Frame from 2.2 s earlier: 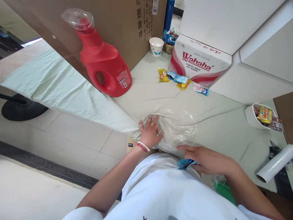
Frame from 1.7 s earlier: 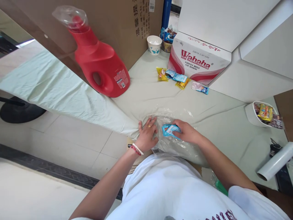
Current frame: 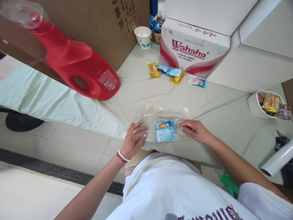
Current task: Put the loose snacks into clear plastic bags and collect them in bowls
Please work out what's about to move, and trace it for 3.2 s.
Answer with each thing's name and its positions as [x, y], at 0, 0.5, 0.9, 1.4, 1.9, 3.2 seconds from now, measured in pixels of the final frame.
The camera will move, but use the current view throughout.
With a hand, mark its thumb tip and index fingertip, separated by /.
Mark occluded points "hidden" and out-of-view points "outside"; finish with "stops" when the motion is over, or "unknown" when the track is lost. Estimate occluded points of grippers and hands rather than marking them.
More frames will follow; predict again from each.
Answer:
stack of blue snack packets: [165, 131] [165, 131] [165, 131] [164, 129] [165, 125] [172, 122]
clear plastic bag: [165, 123] [163, 122] [165, 122] [166, 130] [170, 128] [172, 123]
left hand: [145, 135]/[147, 138] [144, 125]/[142, 121] [147, 122]/[144, 118] [144, 123]/[144, 122] [163, 130]/[170, 127] [177, 137]/[175, 126]
right hand: [181, 128]/[181, 131] [175, 116]/[175, 113] [168, 111]/[166, 110] [167, 140]/[162, 140] [166, 142]/[160, 140] [176, 130]/[173, 127]

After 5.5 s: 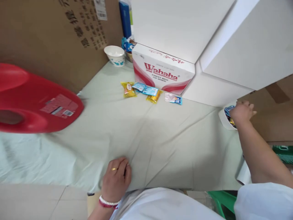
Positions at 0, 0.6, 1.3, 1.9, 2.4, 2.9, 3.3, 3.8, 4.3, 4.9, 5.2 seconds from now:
clear plastic bag: [170, 98] [165, 96] [148, 154] [146, 153] [145, 156] [156, 147] [165, 139] [177, 137] [167, 131] [163, 133] [160, 139]
left hand: [127, 163]/[130, 161] [125, 165]/[130, 164] [147, 151]/[145, 151] [140, 152]/[136, 153] [150, 159]/[146, 151] [142, 155]/[140, 157] [142, 161]/[140, 151] [161, 142]/[164, 136] [163, 138]/[163, 128] [161, 136]/[159, 138] [150, 131]/[147, 136]

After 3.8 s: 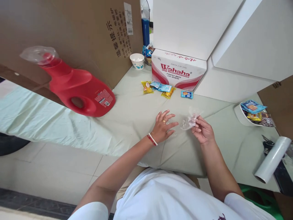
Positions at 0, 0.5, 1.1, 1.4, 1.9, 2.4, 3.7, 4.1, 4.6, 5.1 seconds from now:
clear plastic bag: [189, 121] [180, 120] [176, 120] [174, 124] [167, 126] [168, 135] [174, 119] [170, 119] [171, 125] [173, 127]
left hand: [174, 130]/[177, 125] [175, 128]/[176, 119] [174, 125]/[173, 127] [165, 119]/[162, 123] [148, 121]/[145, 125] [157, 128]/[156, 128] [159, 122]/[161, 120] [158, 122]/[161, 116] [162, 134]/[164, 119] [156, 134]/[159, 118]
right hand: [194, 121]/[196, 117] [190, 122]/[191, 124] [178, 124]/[179, 125] [183, 126]/[185, 127] [189, 127]/[190, 129] [175, 128]/[176, 132] [187, 117]/[186, 113] [175, 128]/[172, 128] [184, 142]/[180, 140] [187, 106]/[186, 101]

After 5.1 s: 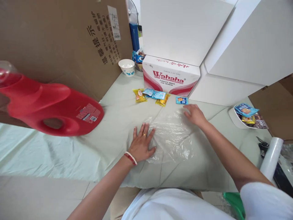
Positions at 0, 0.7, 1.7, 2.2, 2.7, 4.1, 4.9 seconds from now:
blue cracker packet: [182, 100] hidden [171, 112] [162, 137] [164, 135] stops
light blue snack packet: [158, 95] [158, 93] [170, 108] [165, 134] [169, 135] stops
blue snack packet: [148, 92] [148, 92] [148, 92] [148, 92] [150, 93] [197, 127] [166, 132]
left hand: [153, 147]/[155, 129] [156, 148]/[157, 132] [158, 150]/[155, 129] [157, 150]/[154, 128] [153, 142]/[153, 129] [153, 141]/[154, 129] [147, 147]/[156, 140]
right hand: [183, 113]/[182, 108] [163, 89]/[162, 89] [170, 111]/[168, 108] [163, 140]/[157, 130] [159, 102]/[153, 94] [202, 129]/[198, 126] [170, 130]/[166, 124]

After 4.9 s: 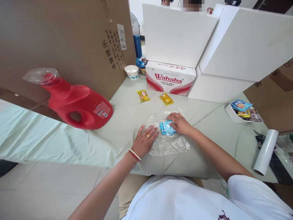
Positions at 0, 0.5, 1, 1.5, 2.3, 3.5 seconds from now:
clear plastic bag: [168, 133] [169, 131] [168, 125] [169, 125] [177, 124] [182, 131]
blue cracker packet: [164, 129] [164, 129] [164, 129] [164, 129] [173, 124] [180, 131]
light blue snack packet: [167, 129] [167, 129] [167, 129] [167, 129] [173, 124] [181, 131]
blue snack packet: [168, 126] [171, 128] [171, 128] [171, 128] [172, 125] [180, 132]
left hand: [151, 139]/[159, 133] [148, 146]/[150, 149] [150, 124]/[150, 126] [152, 124]/[150, 121] [167, 128]/[170, 129] [177, 130]/[178, 130]
right hand: [171, 124]/[167, 119] [189, 149]/[188, 151] [180, 118]/[180, 120] [166, 116]/[165, 116] [172, 137]/[167, 136] [181, 131]/[178, 129]

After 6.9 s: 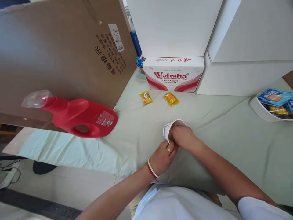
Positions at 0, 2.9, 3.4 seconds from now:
bowl filled with blue snack packets: [141, 64] hidden [129, 83]

